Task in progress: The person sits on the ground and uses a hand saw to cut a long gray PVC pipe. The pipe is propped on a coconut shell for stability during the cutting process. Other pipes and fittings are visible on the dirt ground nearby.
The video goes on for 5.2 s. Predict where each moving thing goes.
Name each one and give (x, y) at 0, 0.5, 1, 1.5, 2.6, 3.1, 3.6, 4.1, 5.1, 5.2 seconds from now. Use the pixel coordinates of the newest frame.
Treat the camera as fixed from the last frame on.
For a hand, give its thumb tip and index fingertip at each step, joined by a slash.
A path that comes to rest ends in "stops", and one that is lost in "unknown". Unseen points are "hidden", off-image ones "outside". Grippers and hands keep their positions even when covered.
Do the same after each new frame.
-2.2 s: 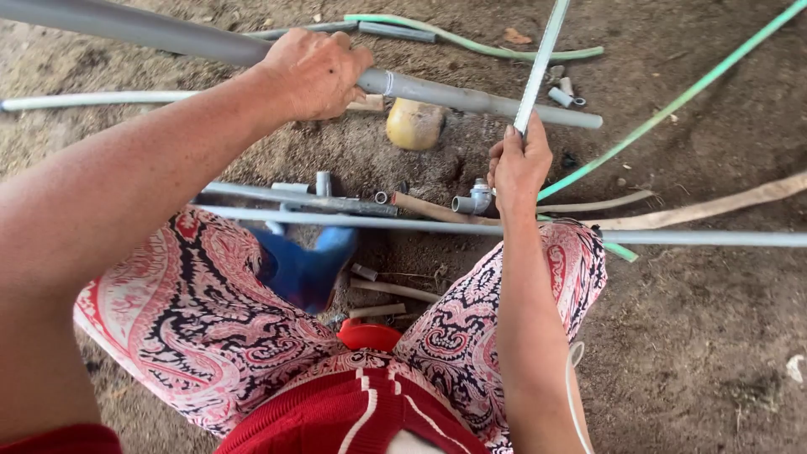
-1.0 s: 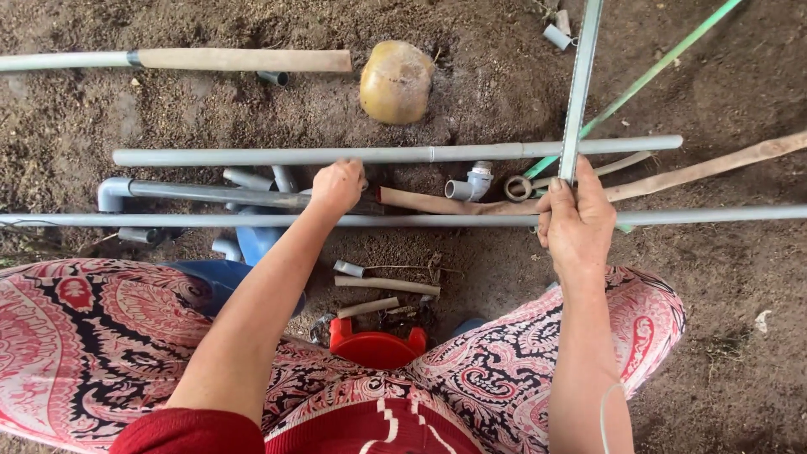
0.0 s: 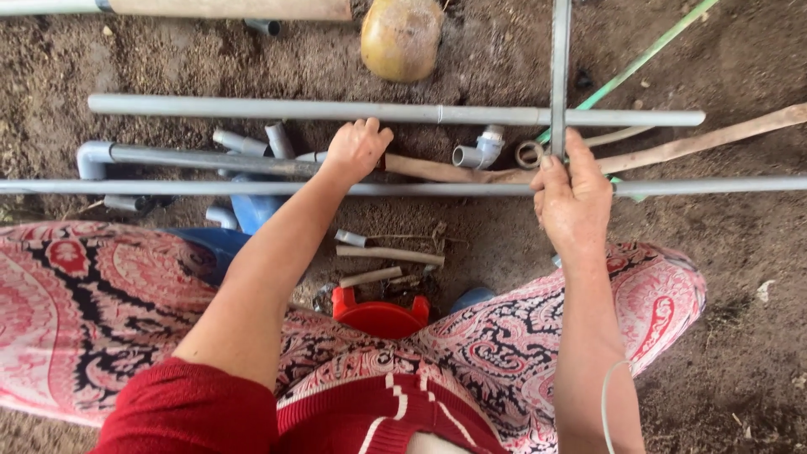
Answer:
long gray PVC pipe: (397, 112) (397, 112) (397, 112) (397, 112) (400, 113) (373, 54) (367, 55) (344, 50) (341, 58) (342, 62)
hand saw: (560, 69) (548, 98) (538, 106) (524, 84) (531, 93) (470, 106) (462, 100) (438, 88) (433, 97) (432, 99)
longer beige hose offcut: (390, 253) (390, 253) (405, 270) (400, 285) (377, 319) stops
shorter beige hose offcut: (371, 276) (371, 276) (381, 276) hidden (351, 326) stops
short gray pipe stub: (351, 238) (349, 239) (345, 240) (353, 286) stops
left hand: (374, 136)/(374, 139) (410, 242)/(406, 251) (393, 278)/(369, 259) (387, 280)/(381, 277) (404, 128)/(411, 100) (401, 79)/(406, 63) (391, 75)/(394, 63) (389, 66)/(403, 53) stops
right hand: (553, 161)/(553, 130) (537, 158)/(559, 121) (527, 171)/(544, 129) (526, 169)/(529, 134) (517, 192)/(526, 166) (469, 176)/(473, 148) (463, 178)/(471, 151) (438, 182)/(444, 149) stops

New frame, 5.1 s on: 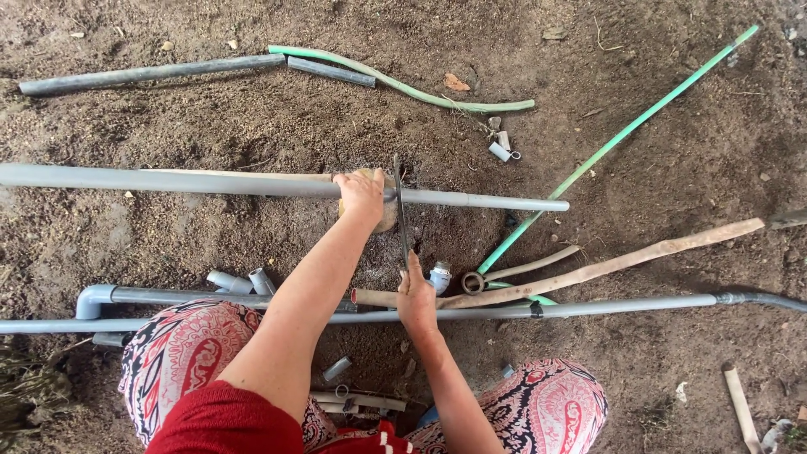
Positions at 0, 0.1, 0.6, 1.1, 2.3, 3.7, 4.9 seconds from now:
right hand: (403, 274)/(408, 249) (405, 272)/(409, 247) (403, 256)/(409, 232) (403, 261)/(410, 238) (406, 264)/(412, 238) (404, 272)/(412, 246) (408, 265)/(413, 242)

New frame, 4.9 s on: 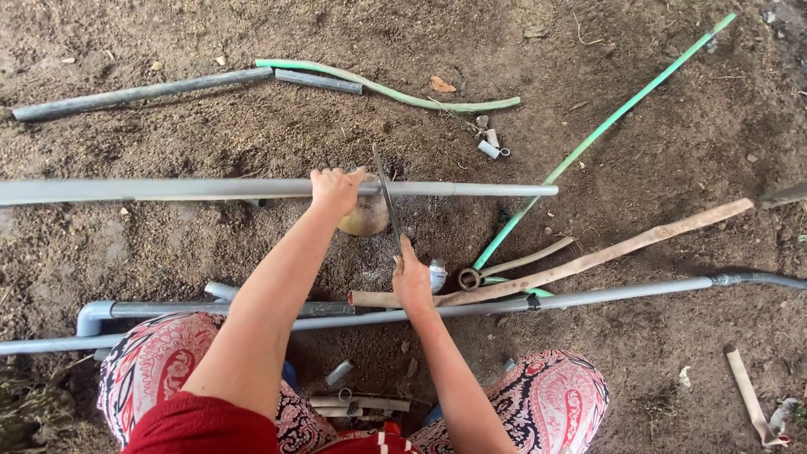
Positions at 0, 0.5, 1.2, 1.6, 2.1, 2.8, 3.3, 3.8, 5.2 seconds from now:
hand saw: (386, 198) (386, 204) (385, 203) (383, 192) (388, 202) (392, 179) (392, 190) (393, 193) (393, 176)
left hand: (346, 187)/(350, 183) (360, 184)/(362, 179) (358, 184)/(357, 170) (356, 182)/(356, 170) (362, 179)/(361, 169) (370, 171)/(365, 167) (368, 170)/(363, 168) (371, 169)/(367, 166) (368, 171)/(368, 160)
right hand: (396, 260)/(400, 237) (393, 262)/(397, 239) (392, 260)/(398, 236) (390, 248)/(395, 226) (392, 259)/(399, 237) (396, 239)/(400, 216) (396, 249)/(401, 226) (399, 256)/(406, 233) (401, 237)/(406, 215)

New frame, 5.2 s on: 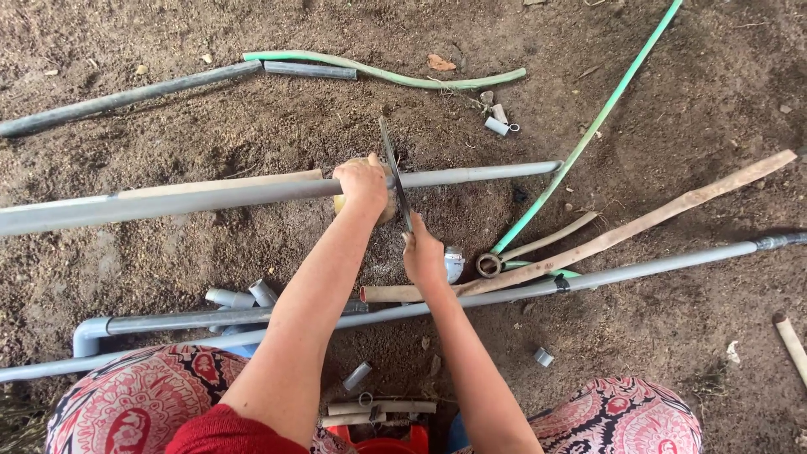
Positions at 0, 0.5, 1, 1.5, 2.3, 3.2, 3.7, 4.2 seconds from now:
hand saw: (396, 175) (393, 179) (403, 202) (400, 196) (399, 199) (398, 186) (396, 186) (400, 195)
right hand: (410, 239)/(413, 216) (406, 242)/(410, 218) (415, 265)/(418, 240) (413, 258)/(418, 233) (414, 262)/(420, 238) (408, 252)/(413, 224) (408, 248)/(415, 225) (409, 259)/(413, 233)

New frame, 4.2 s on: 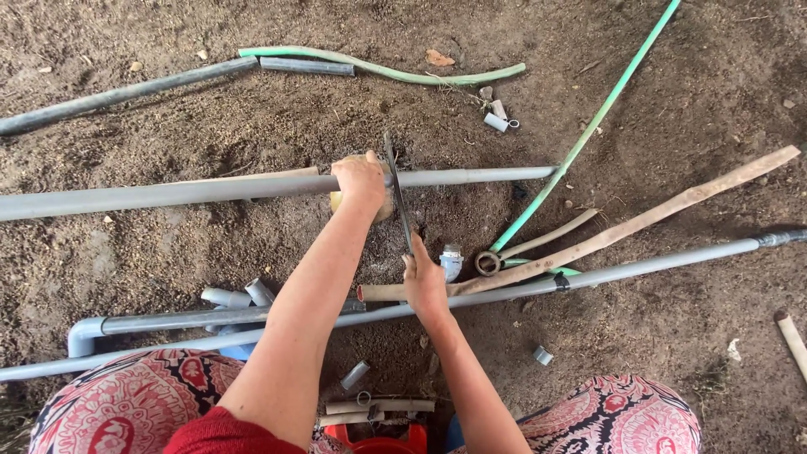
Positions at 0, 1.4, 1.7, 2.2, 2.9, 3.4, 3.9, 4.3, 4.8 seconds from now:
hand saw: (398, 192) (392, 178) (397, 192) (396, 184) (398, 184) (400, 178) stops
right hand: (407, 256)/(412, 230) (402, 247)/(408, 221) (404, 260)/(413, 234) (408, 251)/(411, 229) (403, 247)/(411, 221) (409, 243)/(416, 218) (407, 247)/(412, 220) (405, 241)/(413, 217) (404, 239)/(410, 215)

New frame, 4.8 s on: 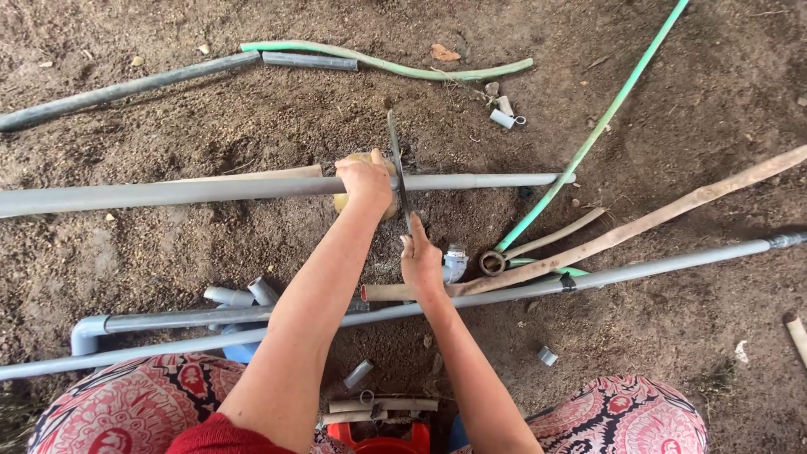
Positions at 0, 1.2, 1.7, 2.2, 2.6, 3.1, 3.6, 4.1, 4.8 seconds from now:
long gray PVC pipe: (334, 185) (333, 187) (334, 183) (337, 179) (367, 179) (345, 177) (324, 189) (329, 186) (332, 186)
hand saw: (400, 173) (403, 188) (404, 192) (404, 178) (433, 185) (411, 183) (382, 180) (392, 179) (388, 175)
left hand: (374, 170)/(372, 152) (376, 171)/(373, 152) (375, 170)/(372, 151) (371, 170)/(369, 154) (360, 164)/(363, 160) (330, 169)/(347, 159) (364, 167)/(350, 164) (371, 165)/(358, 170) (367, 168)/(355, 177)
right hand: (407, 237)/(413, 213) (413, 254)/(417, 230) (412, 259)/(418, 231) (411, 245)/(417, 219) (427, 237)/(434, 219) (410, 228)/(420, 213) (392, 242)/(390, 218) (400, 241)/(399, 218) (395, 239)/(400, 218)

